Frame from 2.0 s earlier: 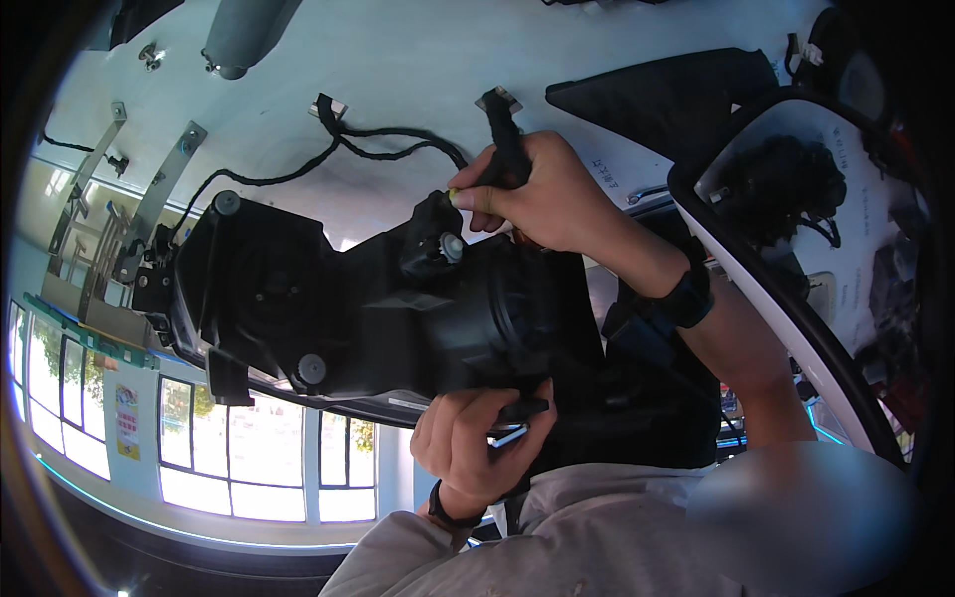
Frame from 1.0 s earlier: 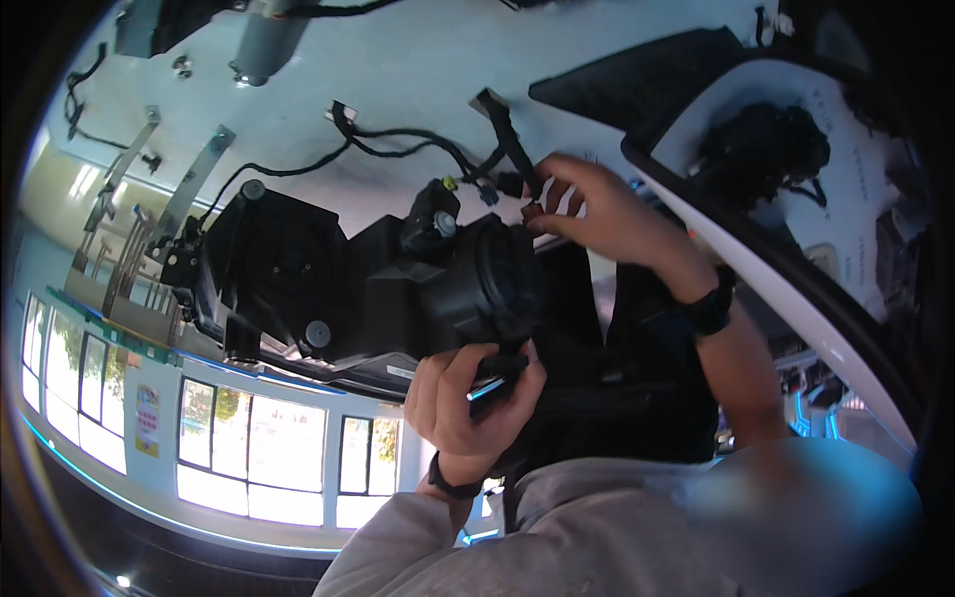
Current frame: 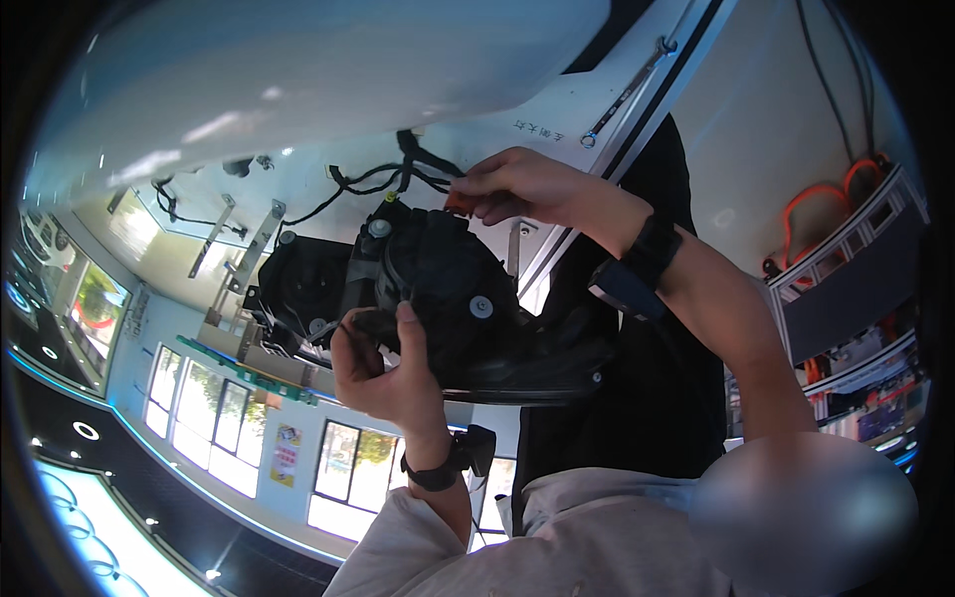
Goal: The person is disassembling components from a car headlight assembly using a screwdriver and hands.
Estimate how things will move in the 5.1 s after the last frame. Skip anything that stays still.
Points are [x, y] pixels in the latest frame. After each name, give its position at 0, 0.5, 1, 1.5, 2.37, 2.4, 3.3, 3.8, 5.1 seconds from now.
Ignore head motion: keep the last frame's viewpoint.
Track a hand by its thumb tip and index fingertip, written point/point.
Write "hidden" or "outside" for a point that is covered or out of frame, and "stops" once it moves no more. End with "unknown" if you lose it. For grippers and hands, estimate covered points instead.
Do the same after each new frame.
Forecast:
car headlight assembly: [410, 306] [423, 303] [420, 309] [443, 315] [450, 314] [451, 316] [449, 315] [448, 319] [435, 317]
silver hex key: [358, 316] [339, 343] [349, 342] [351, 345] [349, 293] [351, 292] [352, 276] [349, 295] hidden
left hand: [397, 305]/[372, 313] [381, 312]/[363, 323] [389, 312]/[370, 330] [393, 316]/[373, 334] [397, 284]/[384, 297] [397, 282]/[385, 296] [392, 274]/[384, 285] [401, 287]/[385, 298] [420, 260]/[413, 185]
right hand: [447, 177]/[449, 196] [425, 191]/[429, 209] [434, 206]/[436, 222] [438, 213]/[435, 222] [459, 215]/[457, 203] [458, 220]/[458, 204] [443, 271]/[453, 218] [452, 199]/[453, 214] [446, 267]/[454, 211]

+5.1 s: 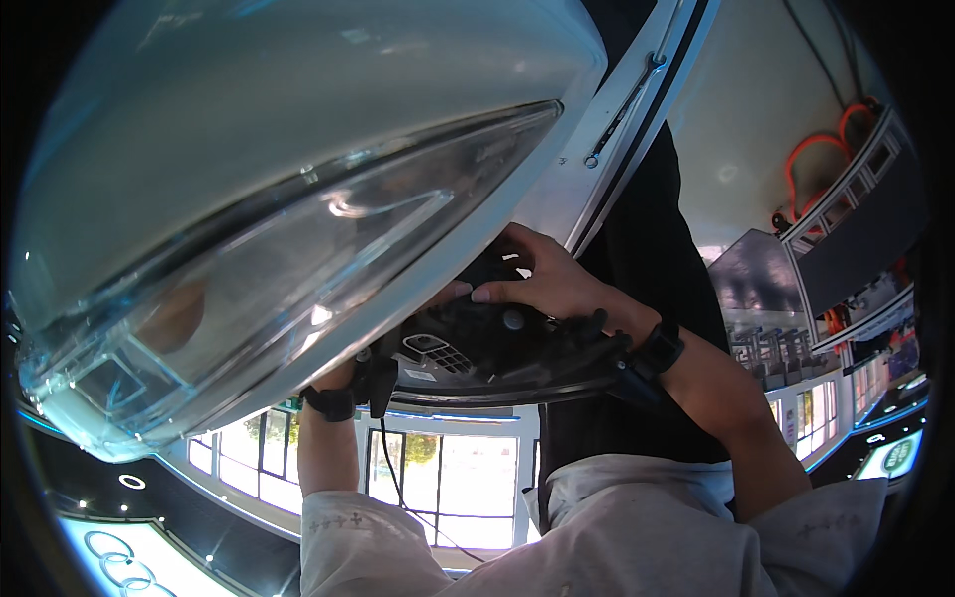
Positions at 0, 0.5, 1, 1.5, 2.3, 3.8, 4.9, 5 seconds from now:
car headlight assembly: [475, 340] [474, 341] [477, 345] [476, 342] [475, 343] [398, 334] [392, 329] [393, 328]
silver hex key: hidden hidden hidden hidden hidden [456, 341] [473, 359] [473, 359]
left hand: [453, 291]/[433, 221] [456, 296]/[452, 230] [460, 302]/[454, 233] [458, 299]/[453, 228] [455, 295]/[446, 230] [470, 334]/[440, 337] [481, 350]/[450, 345] [482, 350]/[450, 344]
right hand: [479, 295]/[475, 238] [473, 294]/[474, 243] [475, 298]/[473, 244] [476, 304]/[470, 241] [473, 296]/[471, 247] [512, 223]/[504, 224] [489, 247]/[488, 243] [493, 247]/[495, 249]

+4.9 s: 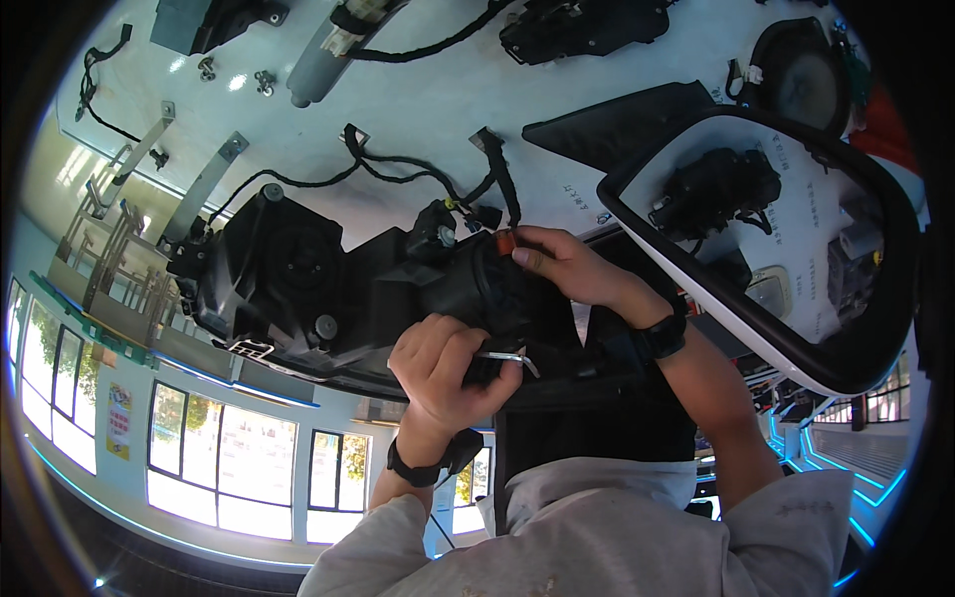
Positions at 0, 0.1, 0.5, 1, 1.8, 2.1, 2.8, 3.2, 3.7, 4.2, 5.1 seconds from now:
car headlight assembly: [388, 298] [389, 297] [385, 301] [380, 305] [416, 318] [430, 314] [450, 318] [444, 314] [465, 317] [450, 320] [463, 316]
silver hex key: [500, 357] [502, 357] [503, 355] [506, 352] [487, 216] [480, 212] [486, 215] [471, 195] [418, 297] [395, 353] [420, 283]
right hand: [510, 251]/[495, 243] [510, 252]/[497, 251] [516, 247]/[500, 242] [523, 291]/[496, 239] [498, 278]/[489, 222] [482, 279]/[478, 220] [474, 284]/[481, 235] [507, 241]/[472, 219] [491, 250]/[475, 230] [468, 262]/[455, 245] [502, 241]/[495, 228]

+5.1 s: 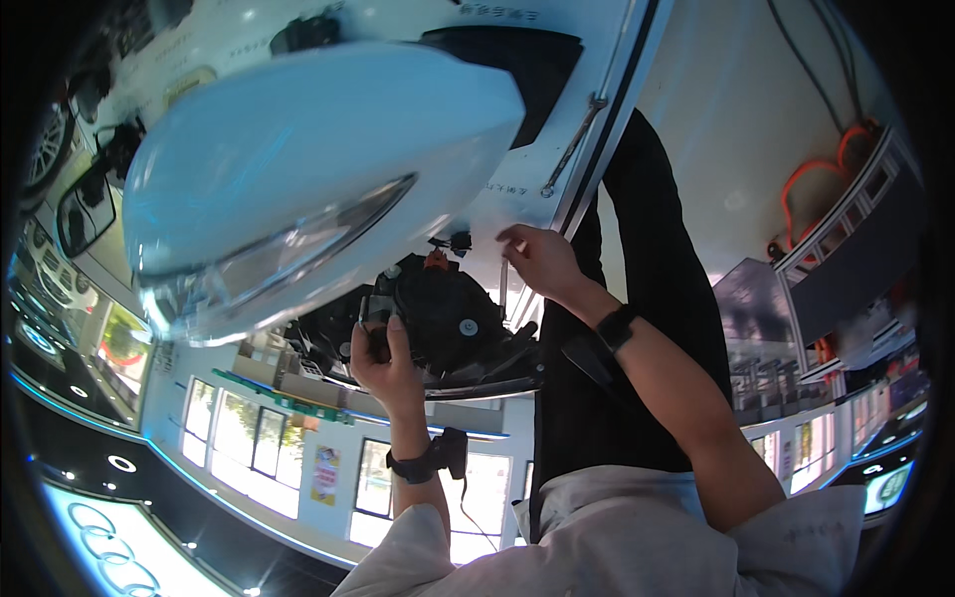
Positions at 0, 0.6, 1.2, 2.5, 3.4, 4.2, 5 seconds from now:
car headlight assembly: [418, 325] [382, 331] [381, 327] [398, 384] [419, 361] [425, 321] [426, 317]
silver hex key: [364, 310] [409, 323] [422, 323] hidden [328, 394] [352, 317] [472, 317]
left hand: [390, 310]/[392, 328] [423, 322]/[408, 339] [430, 326]/[412, 340] [307, 389]/[318, 390] [339, 366]/[347, 373] [373, 295]/[376, 308] [503, 414]/[507, 403]
right hand: [507, 246]/[502, 236] [460, 243]/[456, 220] [468, 246]/[461, 239] [433, 277]/[409, 269] [403, 273]/[392, 272] [542, 268]/[535, 256] [590, 291]/[584, 280]

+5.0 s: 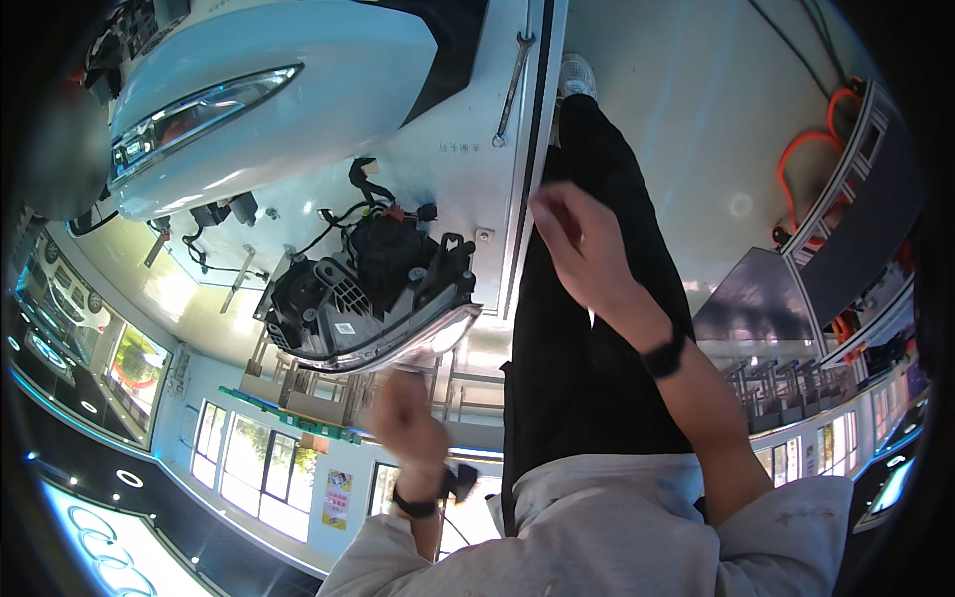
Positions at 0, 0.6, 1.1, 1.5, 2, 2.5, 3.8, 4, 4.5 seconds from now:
silver hex key: [436, 283] [511, 290] [491, 286] [491, 284] [502, 283] [501, 280] [501, 289] stops
left hand: [456, 373]/[463, 361] [501, 289]/[506, 284] [477, 274]/[491, 271] [473, 270]/[487, 266] [471, 268]/[488, 266] [472, 269]/[489, 268] stops
right hand: [547, 228]/[542, 220] [539, 291]/[531, 290] [519, 294]/[509, 295] [520, 293]/[511, 290] [531, 295]/[516, 285] [529, 286]/[524, 284] [541, 270]/[542, 308] [526, 278]/[519, 306] [522, 291]/[520, 298]

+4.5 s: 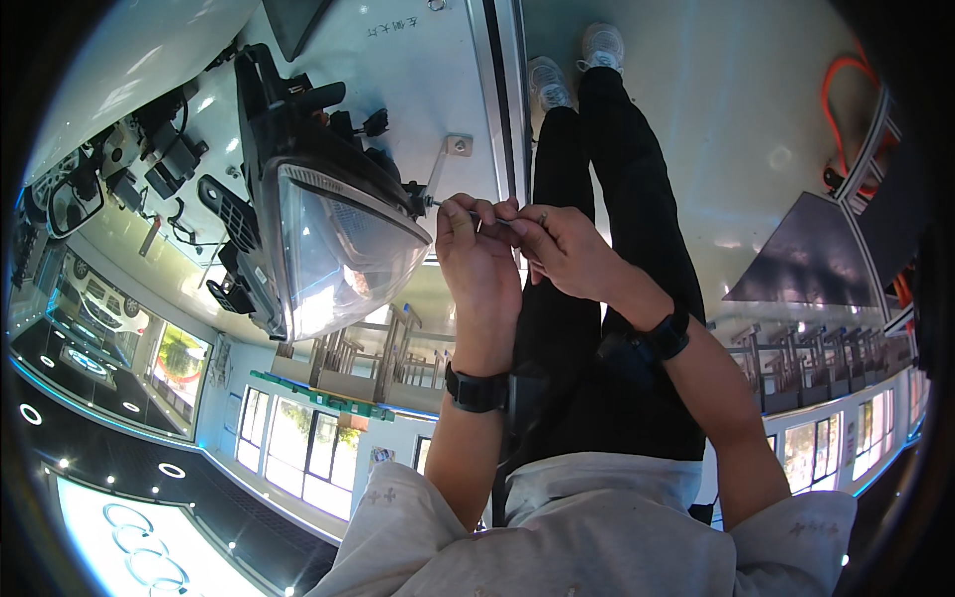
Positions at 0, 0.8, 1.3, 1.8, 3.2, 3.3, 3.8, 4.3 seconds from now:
left hand: [446, 196]/[472, 198] [442, 203]/[470, 197] [452, 196]/[467, 178] [451, 195]/[467, 169] [332, 207]/[245, 83] [355, 205]/[274, 99] [363, 172]/[291, 122] [364, 169]/[303, 121]
right hand: [517, 220]/[518, 231] [513, 249]/[517, 265] [520, 216]/[526, 265] [525, 200]/[504, 220] [524, 215]/[516, 256] [522, 219]/[518, 257] [519, 235]/[511, 235] [512, 207]/[487, 184]

